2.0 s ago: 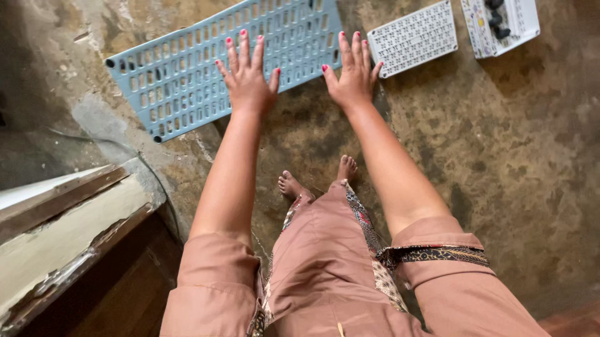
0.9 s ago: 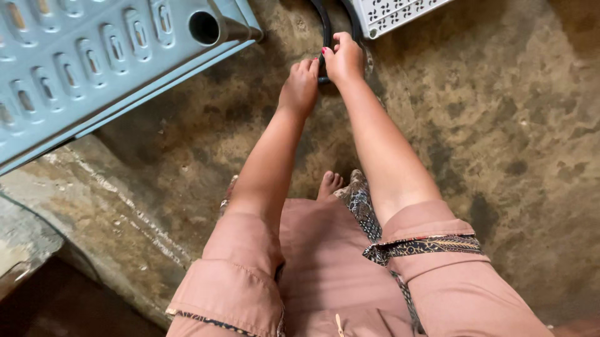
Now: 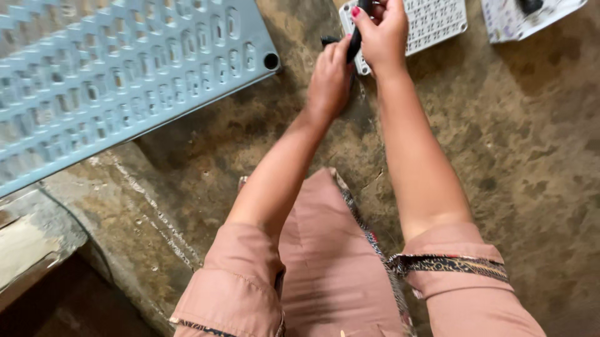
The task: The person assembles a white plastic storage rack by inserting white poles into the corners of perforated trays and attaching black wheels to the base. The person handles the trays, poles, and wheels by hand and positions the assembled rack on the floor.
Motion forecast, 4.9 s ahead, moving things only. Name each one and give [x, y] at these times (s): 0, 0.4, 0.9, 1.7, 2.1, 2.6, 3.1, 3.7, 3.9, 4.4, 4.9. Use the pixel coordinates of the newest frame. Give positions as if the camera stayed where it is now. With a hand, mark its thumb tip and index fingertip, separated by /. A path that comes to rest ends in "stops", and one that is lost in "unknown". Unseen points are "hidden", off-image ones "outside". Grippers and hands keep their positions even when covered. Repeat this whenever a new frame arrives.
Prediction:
black curved handle: [359, 26] outside outside outside [13, 47] [32, 37] [48, 40] [81, 273] stops
black curved handle: [330, 41] [330, 41] [330, 41] [330, 41] [330, 41] [330, 41] [330, 41] [330, 41] [330, 41] [373, 99] [404, 115]
left hand: [345, 65]/[346, 36] [286, 80]/[274, 47] [223, 86]/[208, 57] [183, 82]/[180, 54] [197, 84]/[194, 64] [222, 78]/[201, 71] [228, 84]/[214, 83] [331, 146]/[319, 120] [345, 148]/[338, 125] [353, 136]/[355, 132] [376, 131]/[377, 111]
right hand: [355, 11]/outside outside [179, 11]/outside [156, 10]/outside [147, 22]/[163, 4] [159, 38]/[177, 21] [161, 52]/[166, 22] [387, 107]/[410, 92] [375, 120]/[390, 110] [362, 120]/[379, 111] [385, 97]/[399, 96]

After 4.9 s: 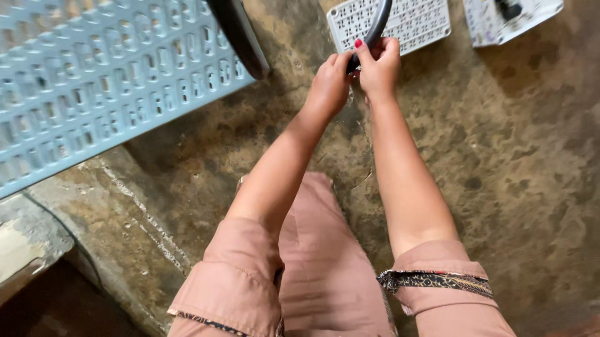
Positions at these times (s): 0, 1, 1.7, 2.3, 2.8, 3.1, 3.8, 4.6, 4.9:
black curved handle: [380, 23] outside outside [7, 118] [15, 105] [6, 105] [37, 122] [89, 161] [89, 161]
left hand: [351, 75]/[352, 52] [15, 252]/outside [20, 219]/outside [27, 216]/[1, 202] [47, 210]/[26, 195] [29, 219]/[5, 201] [45, 201]/[39, 190] [36, 244]/outside [104, 309]/[37, 291]
right hand: [359, 39]/[372, 40] outside outside outside outside outside outside [290, 146]/[312, 95] [305, 242]/[339, 201]

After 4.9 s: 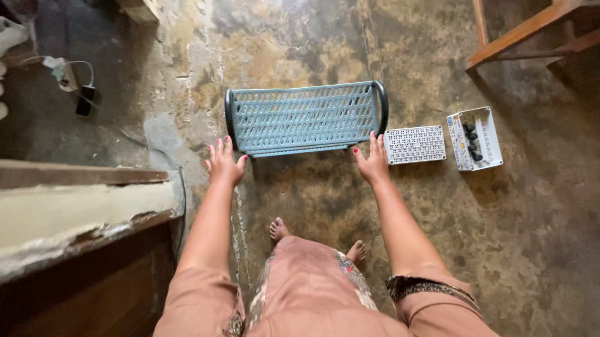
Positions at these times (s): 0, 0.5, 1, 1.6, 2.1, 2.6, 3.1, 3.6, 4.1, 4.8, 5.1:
black caster wheel: [477, 156] [477, 156] [477, 156] [477, 156] [477, 156] [477, 156] [477, 156] hidden hidden [435, 147] [433, 147]
left hand: [246, 152]/[227, 129] [298, 213]/[270, 188] [347, 226]/[324, 197] [426, 195]/[407, 167] [431, 163]/[411, 142] [424, 150]/[409, 133] [396, 140]/[385, 126] [389, 132]/[381, 117] [401, 129]/[394, 114] stops
right hand: [354, 143]/[375, 124] [414, 204]/[434, 180] [459, 225]/[480, 202] [511, 208]/[528, 190] [499, 157]/[508, 141] [467, 143]/[473, 128] [429, 138]/[436, 125] [463, 134]/[461, 130] [467, 144]/[472, 140] [426, 139]/[425, 142] [423, 141]/[425, 142]

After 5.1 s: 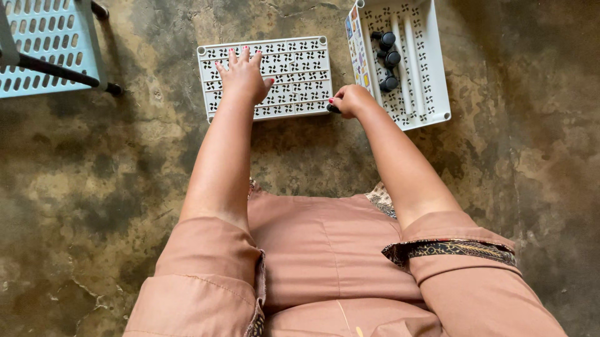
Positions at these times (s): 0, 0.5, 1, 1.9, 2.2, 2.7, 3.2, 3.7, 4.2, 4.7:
black caster wheel: [389, 83] [389, 83] [370, 72] [332, 48] [331, 41] [330, 30] [327, 37] [332, 43] stops
black caster wheel: [386, 40] [386, 40] [386, 40] [386, 40] [386, 40] [386, 40] [386, 40] [392, 45] [321, 16] [206, 58]
left hand: [272, 82]/[257, 50] [273, 100]/[259, 81] [274, 92]/[260, 75] [259, 96]/[244, 70] [256, 98]/[243, 75] [257, 99]/[241, 77] [258, 99]/[239, 88] [246, 103]/[227, 79] [235, 112]/[217, 87] [237, 128]/[226, 94]
right hand: [329, 101]/[335, 101] [326, 108]/[332, 102] [382, 80]/[397, 76] [341, 27]/[335, 47] [339, 15]/[336, 42] [326, 29]/[334, 29] [320, 41]/[337, 38] [389, 57]/[400, 49] [315, 24]/[325, 2] [220, 65]/[210, 44]

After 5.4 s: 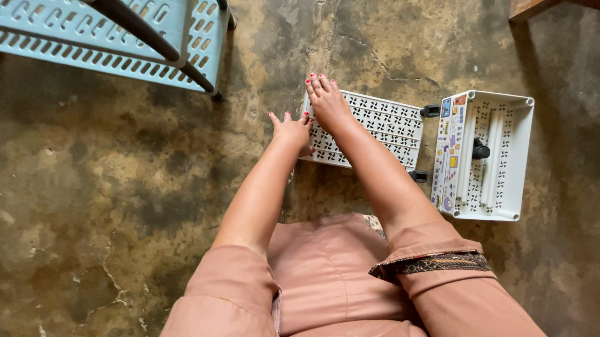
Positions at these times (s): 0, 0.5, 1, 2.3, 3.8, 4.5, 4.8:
plain white perforated tray: [364, 131] [364, 131] [364, 131] [364, 131] [372, 114] [380, 106] [371, 98]
black caster wheel: [480, 150] [480, 150] [462, 142] [298, 145] [295, 87] hidden hidden
left hand: [313, 152]/[311, 119] [327, 116]/[325, 81] [337, 117]/[331, 83] [289, 112]/[288, 89] [311, 103]/[288, 97] [319, 49]/[299, 26] [306, 61]/[299, 49]
right hand: [318, 106]/[309, 80] [410, 109]/[426, 79] [452, 144]/[458, 134] [308, 150]/[294, 142] [435, 112]/[431, 134] [453, 84]/[453, 80] [432, 90]/[444, 80]

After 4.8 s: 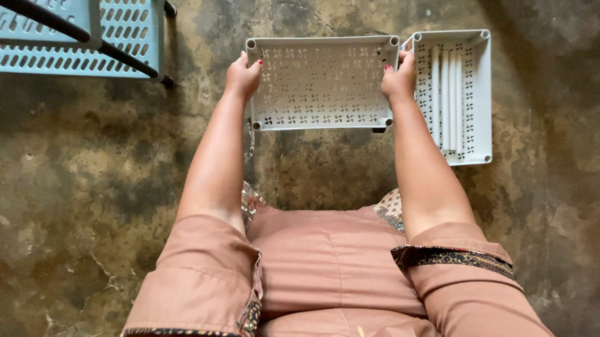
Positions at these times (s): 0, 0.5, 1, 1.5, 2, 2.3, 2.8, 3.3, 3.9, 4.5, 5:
white plastic pole: [436, 95] [436, 95] [443, 89] [449, 83] [451, 41] [433, 46] [424, 21] [427, 16] [409, 27] stops
white plastic pole: [445, 98] [445, 98] [445, 98] [445, 98] hidden hidden hidden hidden [449, 77] [462, 56] outside
left hand: [258, 61]/[251, 51] [259, 65]/[234, 47] [308, 56]/[284, 23] [358, 65]/[345, 30] [342, 73]/[331, 37] [338, 73]/[325, 38] [371, 58]/[364, 14] [368, 54]/[359, 10] [349, 52]/[333, 8] [304, 45]/[277, 4] [270, 55]/[258, 18]
right hand: [387, 64]/[397, 52] [373, 74]/[387, 54] [424, 75]/[446, 54] [434, 120]/[450, 107] [456, 42]/[460, 34] [451, 45]/[451, 39] outside outside [440, 113]/[452, 109] [469, 66]/[466, 65] [400, 23]/[403, 7]

